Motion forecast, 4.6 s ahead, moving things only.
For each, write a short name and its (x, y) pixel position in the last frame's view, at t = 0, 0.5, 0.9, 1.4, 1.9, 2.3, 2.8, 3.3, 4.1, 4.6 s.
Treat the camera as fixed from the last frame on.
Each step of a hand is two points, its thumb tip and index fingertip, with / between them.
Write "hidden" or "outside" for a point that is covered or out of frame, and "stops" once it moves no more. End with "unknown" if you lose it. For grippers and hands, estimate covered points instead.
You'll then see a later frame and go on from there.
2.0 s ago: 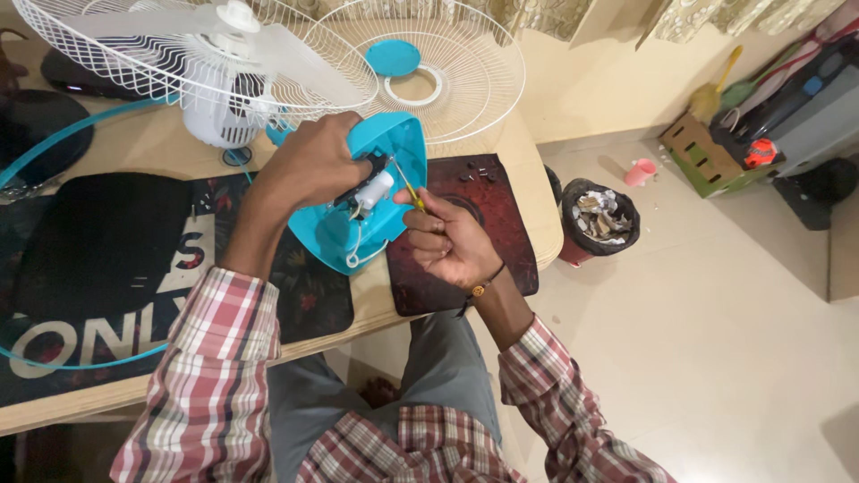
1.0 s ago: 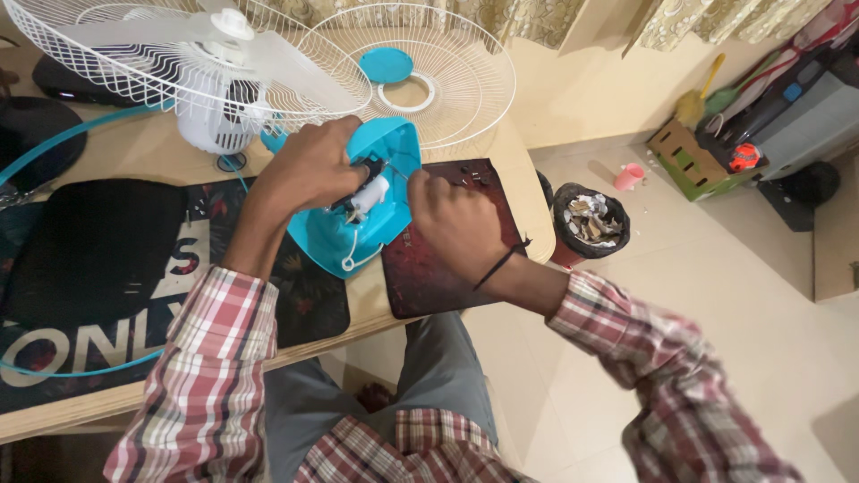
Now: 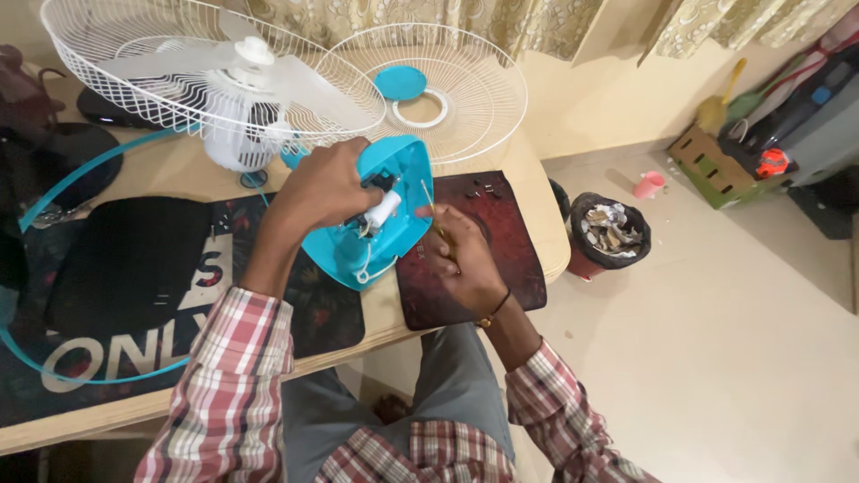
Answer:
yellow-handled screwdriver: (436, 220) (422, 216) (418, 216) (417, 216) (417, 207) (417, 193) (414, 193) (423, 227) (416, 219) (418, 217)
right hand: (441, 212)/(423, 217) (432, 211)/(417, 219) (426, 213)/(412, 222) (428, 213)/(414, 221) (425, 208)/(408, 225) (432, 207)/(434, 201) (441, 214)/(427, 182) (427, 218)/(403, 223) (422, 211)/(391, 204) (427, 211)/(396, 205)

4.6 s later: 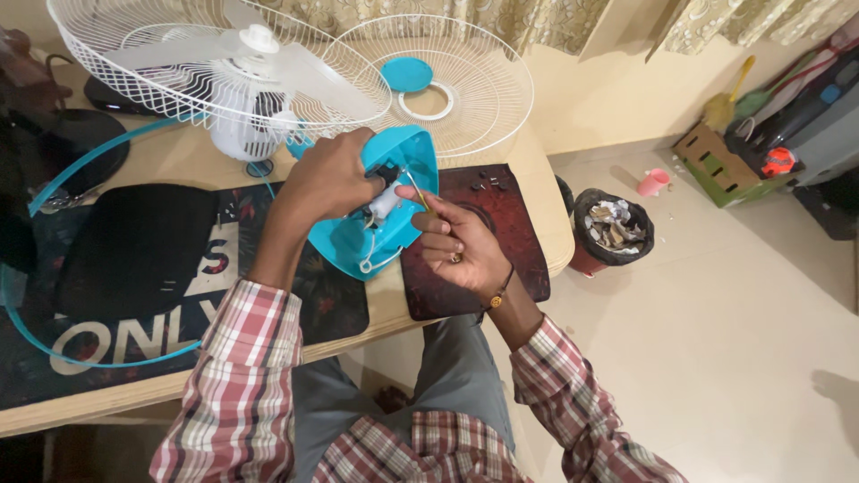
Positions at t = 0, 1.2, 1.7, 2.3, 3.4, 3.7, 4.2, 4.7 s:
yellow-handled screwdriver: (424, 204) (420, 182) (450, 196) (430, 216) (424, 196) (423, 186) (430, 183) (427, 212)
right hand: (434, 199)/(403, 192) (443, 198)/(438, 166) (438, 205)/(445, 192) (434, 205)/(410, 217) (431, 194)/(412, 213) (436, 209)/(438, 202) (442, 196)/(436, 174) (427, 211)/(407, 191)

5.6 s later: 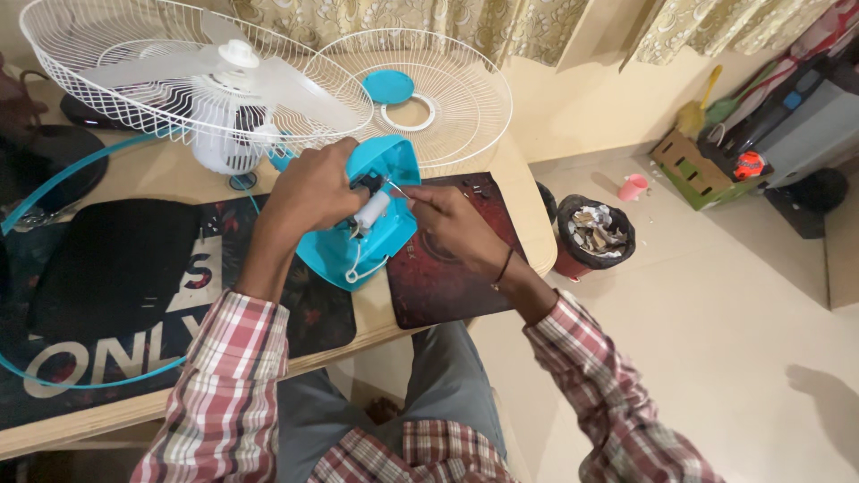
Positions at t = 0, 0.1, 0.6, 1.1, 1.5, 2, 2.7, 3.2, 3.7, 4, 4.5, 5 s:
yellow-handled screwdriver: (404, 193) (401, 191) (403, 184) (418, 198) (412, 182) (407, 186) (392, 200) (439, 208) (484, 215) (476, 220) stops
left hand: (361, 196)/(350, 165) (362, 192)/(351, 165) (362, 191)/(353, 165) (365, 196)/(351, 169) (364, 196)/(350, 172) (361, 197)/(349, 170) (365, 201)/(352, 169) (360, 201)/(354, 168) (374, 187)/(358, 152) (374, 191)/(360, 154) (373, 187)/(359, 152) (374, 149)/(362, 149)
right hand: (410, 206)/(389, 198) (415, 207)/(397, 180) (434, 205)/(408, 169) (414, 179)/(406, 196) (397, 172)/(385, 200) (387, 177)/(397, 192) (400, 194)/(398, 185) (412, 205)/(440, 175) (494, 227)/(487, 206) (482, 226)/(474, 215) (472, 204)/(463, 205) (396, 170)/(387, 215)

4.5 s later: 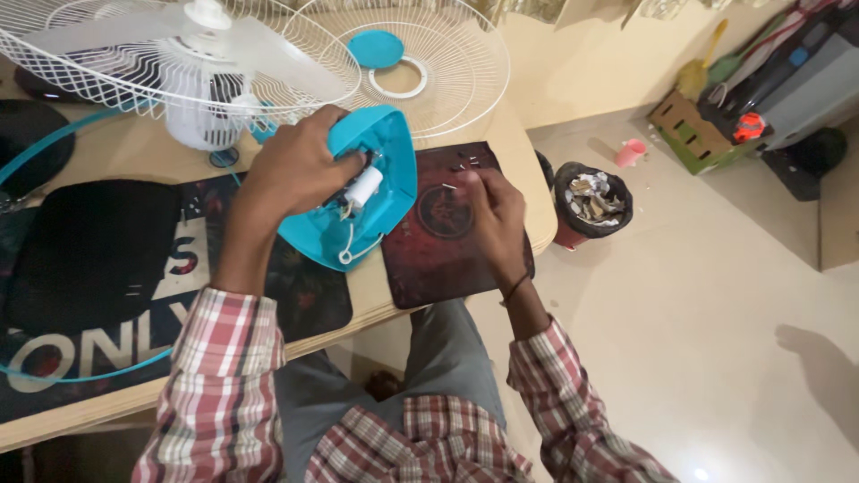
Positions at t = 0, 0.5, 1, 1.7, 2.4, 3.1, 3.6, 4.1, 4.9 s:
left hand: (362, 159)/(346, 121) (361, 117)/(349, 116) (359, 118)/(339, 118) (367, 127)/(342, 121) (369, 127)/(342, 117) (335, 130)/(324, 127) (314, 166)/(316, 138) (315, 168)/(318, 135) (306, 181)/(316, 134)
right hand: (470, 177)/(461, 178) (388, 140)/(379, 190) (372, 144)/(368, 172) (373, 162)/(374, 156) (448, 180)/(444, 182) (487, 165)/(484, 162) (473, 171)/(465, 166) (487, 174)/(483, 171) (512, 192)/(513, 185)

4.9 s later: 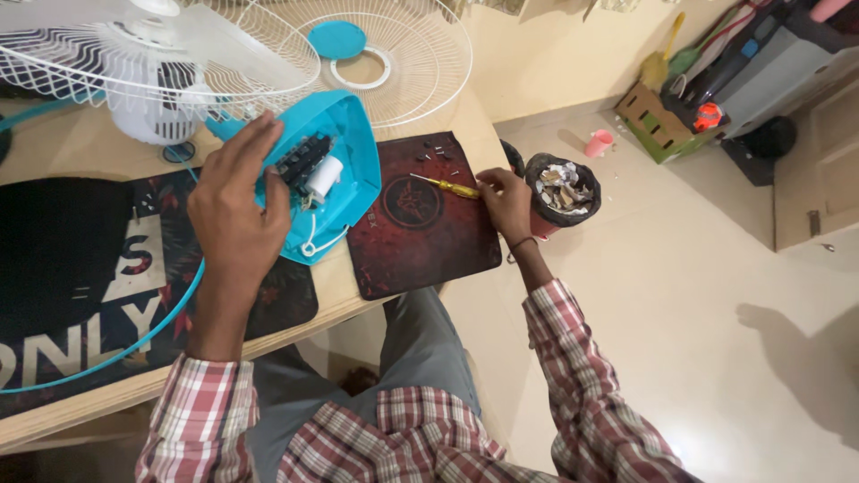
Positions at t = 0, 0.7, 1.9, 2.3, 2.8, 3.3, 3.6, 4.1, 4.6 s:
yellow-handled screwdriver: (448, 186) (448, 186) (448, 186) (448, 186) (440, 189) (436, 200) (403, 206) (326, 230) (313, 237)
small metal screw: (455, 173) hidden (379, 231) (379, 235) (379, 235) (379, 235) (379, 235) hidden hidden
left hand: (268, 172)/(276, 123) (267, 173)/(275, 121) (263, 177)/(270, 122) (272, 181)/(274, 130) (264, 199)/(232, 149) (277, 179)/(245, 144) (269, 159)/(250, 148) (243, 167)/(260, 143) (241, 165)/(259, 144)
right hand: (482, 183)/(482, 177) (461, 172)/(456, 169) (387, 233)/(380, 224) (431, 190)/(424, 185) (443, 212)/(446, 196) (450, 209)/(452, 201) (410, 215)/(413, 208) (345, 216)/(306, 214) (321, 226)/(288, 206)

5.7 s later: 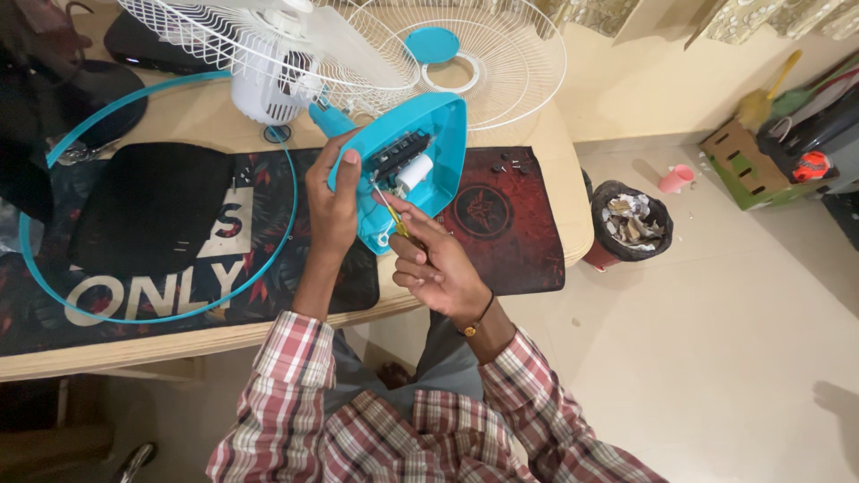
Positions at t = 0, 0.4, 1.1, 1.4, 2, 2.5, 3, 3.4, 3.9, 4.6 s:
yellow-handled screwdriver: (399, 224) (397, 207) (411, 212) (422, 210) (398, 219) (392, 221) (390, 212) (385, 201) (385, 202) (402, 231)
right hand: (408, 216)/(378, 197) (403, 210)/(380, 215) (417, 214)/(397, 181) (421, 215)/(398, 182) (408, 212)/(380, 213) (403, 210)/(370, 213) (400, 205)/(377, 211) (400, 219)/(390, 193) (412, 217)/(392, 190) (403, 211)/(375, 214)

